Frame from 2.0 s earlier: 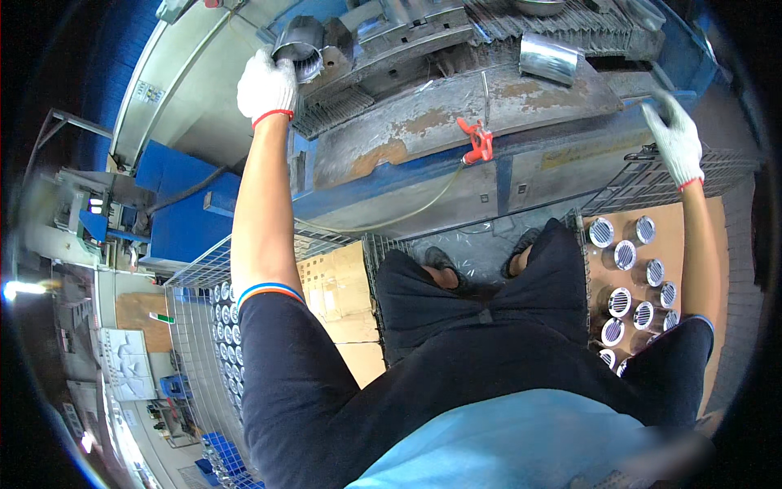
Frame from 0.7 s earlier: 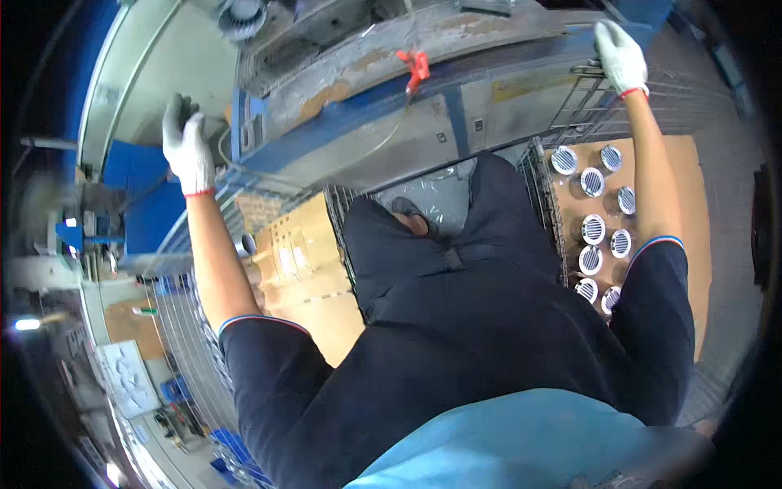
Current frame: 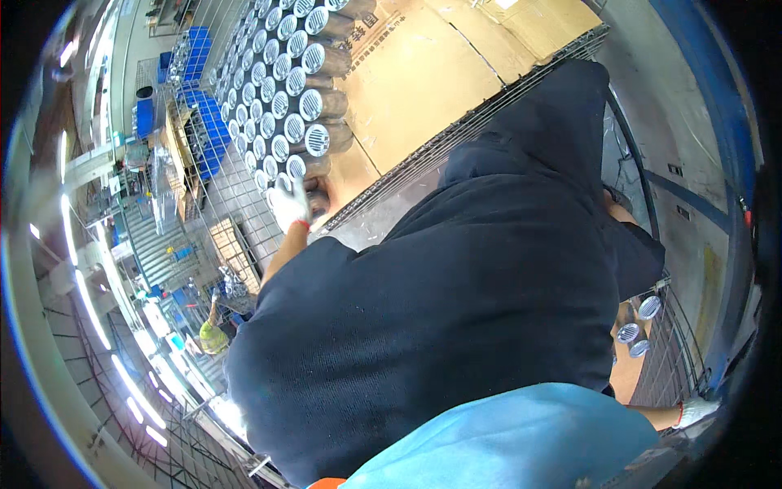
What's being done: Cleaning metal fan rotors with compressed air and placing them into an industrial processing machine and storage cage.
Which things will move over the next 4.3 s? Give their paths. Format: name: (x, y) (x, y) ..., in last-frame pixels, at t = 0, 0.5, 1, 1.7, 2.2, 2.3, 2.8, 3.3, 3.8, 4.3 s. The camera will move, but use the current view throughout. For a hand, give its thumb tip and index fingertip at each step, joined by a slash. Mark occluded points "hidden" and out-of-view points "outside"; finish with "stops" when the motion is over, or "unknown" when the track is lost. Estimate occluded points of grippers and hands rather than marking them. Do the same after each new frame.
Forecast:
metal fan rotor: hidden hidden (349, 112) (409, 36) hidden hidden hidden hidden hidden hidden
left hand: (300, 177)/(278, 174) (304, 162)/(297, 165) (344, 121)/(326, 117) (375, 43)/(381, 34) unknown

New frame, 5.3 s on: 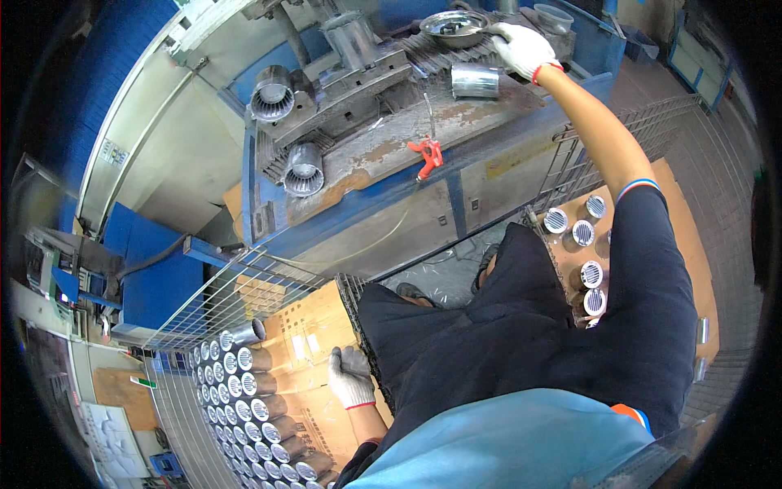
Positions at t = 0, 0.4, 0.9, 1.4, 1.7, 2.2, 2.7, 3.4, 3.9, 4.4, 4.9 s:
metal fan rotor: (475, 82) (475, 82) (475, 82) (475, 82) (471, 80) (568, 109) (593, 272) (608, 274) (605, 273) stops
red air blow gun: (429, 156) (429, 156) (429, 156) (429, 156) (429, 156) (420, 149) (564, 268) (578, 279) (580, 280) (579, 278) (577, 269)
left hand: (335, 351)/(341, 357) (333, 343)/(339, 346) (334, 353)/(340, 355) (334, 345)/(343, 355) (358, 289)/(346, 279) (435, 157)/(409, 132) (561, 279)/(550, 267) (573, 289)/(559, 280) (573, 290)/(561, 283) (571, 287)/(560, 277) (572, 283)/(559, 274)
right hand: (493, 37)/(492, 27) outside outside (493, 20)/(498, 13) (483, 88)/(482, 67) (547, 113)/(562, 73) (583, 288)/(606, 262) (595, 283)/(621, 260) (591, 283)/(616, 258) (589, 281)/(608, 261) (588, 282)/(608, 260)

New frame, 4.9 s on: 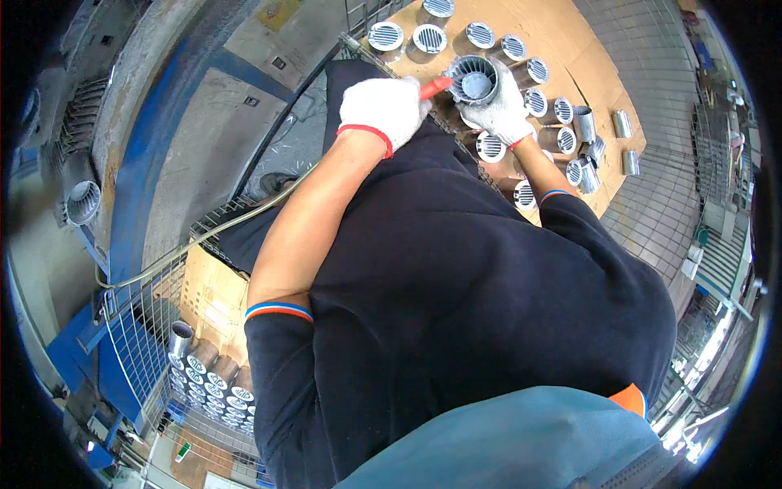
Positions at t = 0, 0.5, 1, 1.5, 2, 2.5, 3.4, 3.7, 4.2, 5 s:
metal fan rotor: (473, 81) (494, 81) (463, 66) (448, 69) (447, 113) (485, 87) (412, 56) (367, 42) (516, 149) (574, 223)
red air blow gun: (433, 88) (349, 199) (337, 280) (346, 253) (395, 181) (159, 115) (141, 97) stops
left hand: (431, 109)/(409, 102) (338, 230)/(317, 205) (337, 333)/(313, 298) (355, 316)/(334, 269) (384, 214)/(352, 201) (183, 106)/(164, 109) (108, 309)/(114, 310) (118, 313)/(125, 314) (112, 288)/(116, 286) (97, 246)/(92, 227)
right hand: (458, 96)/(476, 64) (479, 99)/(496, 66) (445, 86)/(471, 47) (434, 90)/(454, 46) (437, 133)/(455, 80) (465, 104)/(487, 68) (428, 19)/(406, 60) (403, 55)/(390, 48) (548, 150)/(514, 143) (587, 245)/(562, 217)

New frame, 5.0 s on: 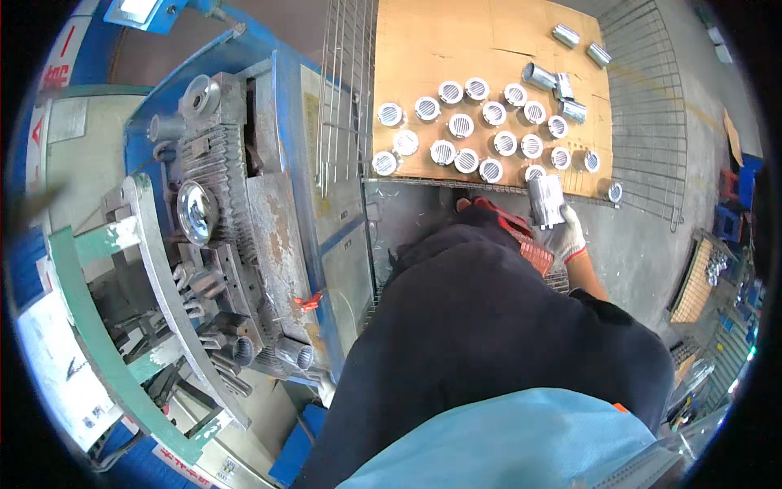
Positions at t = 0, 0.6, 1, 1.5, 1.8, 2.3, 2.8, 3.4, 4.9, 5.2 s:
metal fan rotor: (546, 200) (530, 93) outside outside outside outside stops
metal fan rotor: (539, 77) (539, 77) hidden hidden hidden hidden (537, 76) outside outside outside
left hand: (333, 366)/(322, 361) (344, 14)/(317, 11) outside outside outside outside stops
right hand: (563, 206)/(544, 195) (532, 104)/(543, 84) outside outside outside (510, 37)/(517, 27) (540, 86)/(541, 72) outside (559, 30)/(562, 20) (561, 37)/(563, 35)

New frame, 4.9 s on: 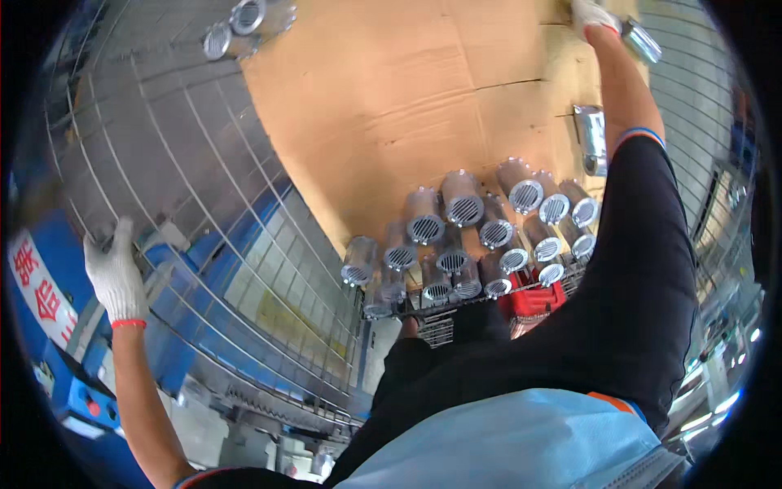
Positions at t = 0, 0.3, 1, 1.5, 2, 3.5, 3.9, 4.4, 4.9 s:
metal fan rotor: hidden (582, 13) outside hidden hidden hidden hidden hidden hidden
metal fan rotor: (641, 40) (641, 40) (641, 40) (641, 40) (641, 40) (632, 41) (623, 56) outside hidden
right hand: outside (582, 16)/(582, 9) outside outside outside (628, 44)/(643, 29) (617, 56)/(634, 41) outside outside

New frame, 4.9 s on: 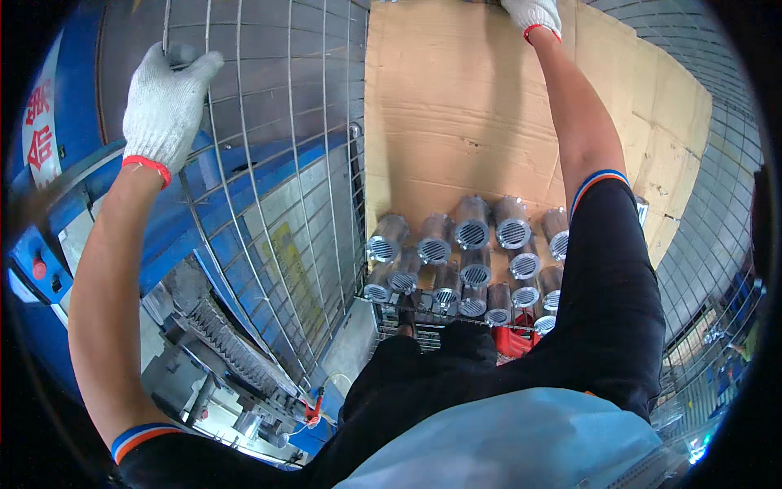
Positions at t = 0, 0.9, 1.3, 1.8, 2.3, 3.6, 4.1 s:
metal fan rotor: (512, 222) (511, 223) (516, 196) hidden hidden hidden hidden
right hand: outside (514, 240)/(500, 204) (525, 206)/(534, 180) outside (577, 38)/(588, 16) (578, 6)/(616, 12) (514, 158)/(513, 120)

